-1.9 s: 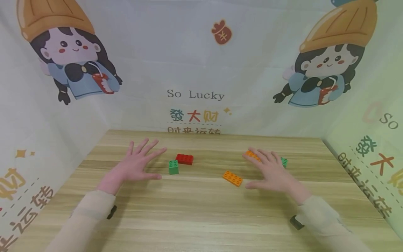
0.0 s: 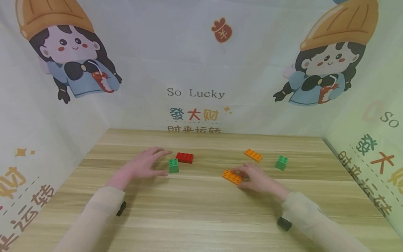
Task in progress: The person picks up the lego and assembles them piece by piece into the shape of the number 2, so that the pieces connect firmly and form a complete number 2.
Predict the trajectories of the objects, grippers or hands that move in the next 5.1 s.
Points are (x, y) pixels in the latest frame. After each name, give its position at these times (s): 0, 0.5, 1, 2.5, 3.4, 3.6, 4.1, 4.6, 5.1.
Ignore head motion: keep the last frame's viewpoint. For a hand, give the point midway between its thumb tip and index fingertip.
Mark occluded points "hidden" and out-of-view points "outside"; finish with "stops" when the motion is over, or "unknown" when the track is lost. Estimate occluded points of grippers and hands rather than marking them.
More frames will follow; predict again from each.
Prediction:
flat orange lego plate: (232, 177) (227, 180) (222, 182) (215, 190) stops
green square lego brick: (173, 166) (173, 166) (173, 166) (173, 166) (174, 166) (175, 166) (184, 166) (194, 172) (199, 176)
left hand: (168, 160) (170, 160) (171, 160) (171, 161) (172, 161) (173, 162) (181, 163) (190, 168) (195, 172)
right hand: (227, 175) (222, 177) (218, 179) (215, 186) stops

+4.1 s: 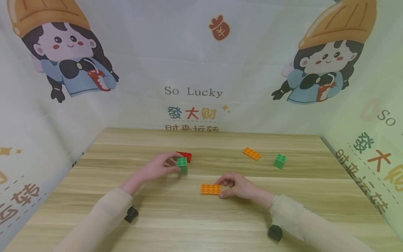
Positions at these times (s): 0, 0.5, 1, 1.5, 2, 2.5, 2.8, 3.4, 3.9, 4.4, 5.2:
green square lego brick: (182, 165) (192, 171) (197, 176) (202, 180) (204, 182) stops
left hand: (179, 162) (188, 167) (193, 171) (198, 175) (200, 178) stops

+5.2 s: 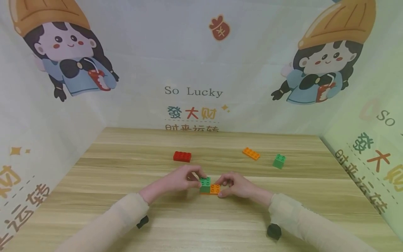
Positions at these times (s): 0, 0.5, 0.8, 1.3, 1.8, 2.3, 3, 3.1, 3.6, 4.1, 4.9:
left hand: (199, 179) (199, 179) (199, 179) (199, 179) (199, 178) (199, 178) (200, 177) (200, 178) (200, 178) (200, 176) (190, 157)

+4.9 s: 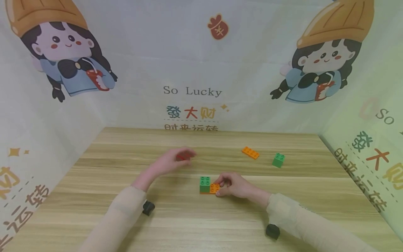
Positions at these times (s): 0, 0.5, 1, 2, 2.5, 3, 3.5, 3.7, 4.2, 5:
red rectangular lego brick: (183, 156) (183, 156) (183, 156) (181, 157) (180, 155) (185, 153) (192, 154) (195, 155) (200, 160) (205, 167)
left hand: (190, 157) (185, 152) (181, 150) (177, 154) (177, 152) (180, 151) (186, 152) (189, 153) (193, 157) (198, 164)

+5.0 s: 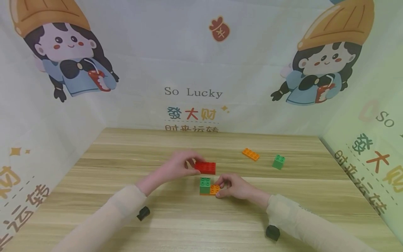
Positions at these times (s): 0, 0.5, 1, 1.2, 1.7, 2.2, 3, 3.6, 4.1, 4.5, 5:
red rectangular lego brick: (205, 168) (208, 172) (209, 176) (210, 178) stops
left hand: (198, 165) (199, 168) (201, 173) stops

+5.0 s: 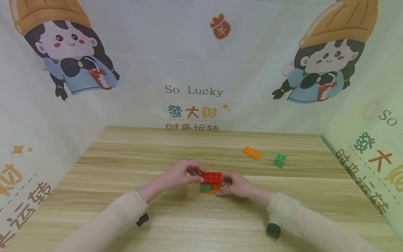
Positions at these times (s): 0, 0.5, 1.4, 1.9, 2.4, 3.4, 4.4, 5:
right hand: (210, 184) (210, 184) (211, 184) (211, 184) (212, 184) (214, 184) (215, 184) (224, 176)

